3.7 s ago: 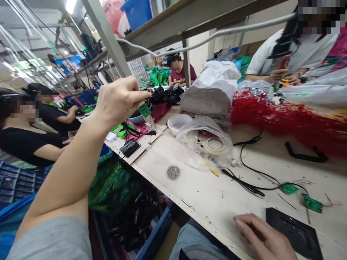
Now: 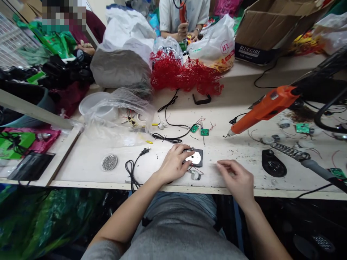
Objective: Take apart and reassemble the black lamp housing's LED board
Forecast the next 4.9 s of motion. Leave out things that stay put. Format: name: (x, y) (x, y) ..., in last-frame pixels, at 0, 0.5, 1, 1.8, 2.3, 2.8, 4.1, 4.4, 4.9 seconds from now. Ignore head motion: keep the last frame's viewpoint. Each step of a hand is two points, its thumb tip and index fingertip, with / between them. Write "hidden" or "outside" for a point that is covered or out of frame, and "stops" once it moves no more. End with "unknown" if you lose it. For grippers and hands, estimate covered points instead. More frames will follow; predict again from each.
small round grey mount: (162, 126) (162, 126) (158, 125) (190, 152) (192, 156) (196, 156) (192, 154) stops
orange electric screwdriver: (262, 110) (262, 110) (262, 110) (262, 110) (262, 110) (262, 110) (262, 110) (258, 108) (247, 114)
left hand: (190, 160)/(195, 153) (191, 161)/(194, 149) (190, 162)/(194, 151) (191, 162)/(191, 147) (190, 161)/(192, 153) (194, 166)/(193, 167) (107, 161)/(108, 163) (106, 159)/(107, 161) (112, 154)/(111, 155)
right hand: (220, 162)/(220, 163) (242, 140)/(241, 138) (160, 128)/(158, 124) (196, 150)/(194, 146) (188, 158)/(189, 149) (196, 151)/(193, 152) (222, 142)/(218, 139) (252, 118)/(281, 102) (226, 119)/(240, 111)

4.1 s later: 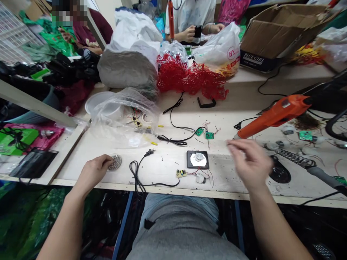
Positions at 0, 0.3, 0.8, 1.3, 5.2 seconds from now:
orange electric screwdriver: (273, 116) (268, 114) (257, 119) (294, 183) (256, 148)
left hand: (112, 161)/(112, 163) (111, 159)/(111, 161) (118, 154)/(116, 155) (198, 166)/(196, 170) (199, 160)/(196, 162)
right hand: (231, 146)/(226, 144) (261, 124)/(291, 109) (235, 124)/(249, 116) (265, 169)/(280, 158) (222, 145)/(235, 134)

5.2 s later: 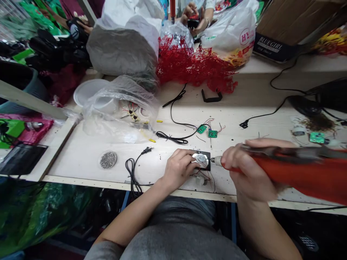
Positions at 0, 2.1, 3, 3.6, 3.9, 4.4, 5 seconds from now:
orange electric screwdriver: (287, 170) (272, 154) (247, 147) (271, 161) (262, 158) (277, 153) (269, 155)
left hand: (200, 162)/(196, 164) (196, 163)/(185, 150) (200, 166)/(200, 154) (202, 163)/(203, 156) (201, 161)/(204, 156) stops
right hand: (232, 154)/(251, 144) (206, 144)/(214, 138) (199, 145)/(207, 136) (221, 153)/(230, 147) (217, 152)/(226, 145) (287, 175)/(241, 135) (315, 178)/(237, 139)

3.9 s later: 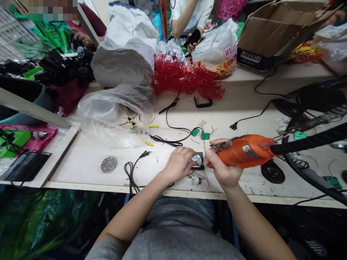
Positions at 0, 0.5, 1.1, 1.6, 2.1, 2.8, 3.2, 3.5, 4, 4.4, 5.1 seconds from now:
silver and white LED plate: (196, 160) (196, 160) (195, 161) (195, 160) (195, 160) (190, 159) (190, 159) (190, 158) (190, 160) (190, 161) (193, 160)
orange electric screwdriver: (241, 152) (242, 143) (245, 149) (237, 151) (228, 141) (222, 145) (224, 148) (220, 149) (207, 137) (195, 132) (239, 143)
left hand: (195, 161)/(198, 157) (196, 162)/(199, 157) (199, 164)/(199, 157) (197, 163)/(198, 159) (199, 162)/(198, 157) (195, 163)/(193, 153) (195, 162)/(195, 151) (195, 162)/(195, 150) (196, 162)/(191, 154) (196, 161)/(191, 153) (197, 164)/(195, 156)
right hand: (205, 150)/(212, 144) (247, 159)/(219, 133) (276, 164)/(219, 137) (252, 162)/(212, 142) (246, 145)/(208, 137) (233, 150)/(200, 136) (235, 158)/(197, 139) (232, 159)/(197, 141) (222, 138)/(186, 135) (213, 127)/(174, 133) (274, 154)/(211, 138)

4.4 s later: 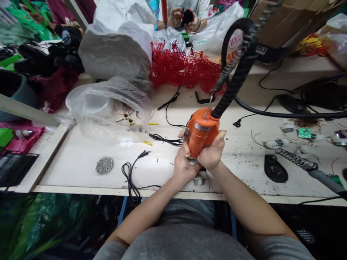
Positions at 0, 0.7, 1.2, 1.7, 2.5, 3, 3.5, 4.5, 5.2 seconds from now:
silver and white LED plate: (192, 161) (195, 160) (195, 159) (195, 160) (195, 161) (182, 153) (180, 160) (196, 161) (196, 161)
orange electric screwdriver: (202, 132) (258, 147) (251, 149) (235, 135) (264, 154) (285, 155) (271, 128) (287, 126) (287, 126)
grey and black soldering iron: (327, 182) (327, 182) (327, 182) (327, 182) (327, 182) (327, 182) (327, 182) (327, 182) outside
left hand: (199, 160)/(193, 152) (199, 164)/(198, 156) (200, 164)/(198, 156) (199, 164)/(198, 155) (197, 162)/(200, 154) (183, 154)/(180, 145) (179, 160)/(178, 152) (188, 170)/(190, 172) (187, 173)/(197, 174)
right hand: (229, 129)/(178, 133) (312, 166)/(224, 141) (281, 157)/(210, 142) (269, 134)/(203, 139) (307, 168)/(220, 150) (322, 163)/(226, 140) (232, 147)/(219, 132) (208, 166)/(207, 158) (330, 184)/(332, 171)

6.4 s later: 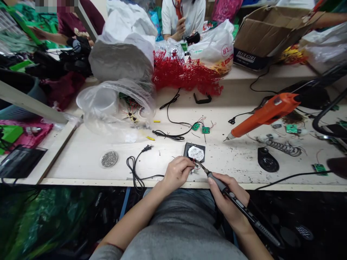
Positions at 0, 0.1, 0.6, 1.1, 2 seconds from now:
grey and black soldering iron: (236, 201) (236, 201) (234, 200) (234, 203) outside
left hand: (191, 165)/(196, 168) (190, 165)/(195, 168) (190, 166)/(194, 169) (189, 166)/(194, 169) (192, 160)/(189, 159)
right hand: (211, 178)/(212, 174) (211, 178)/(212, 174) (209, 177)/(210, 172) (215, 183)/(218, 176) (315, 159)/(325, 158)

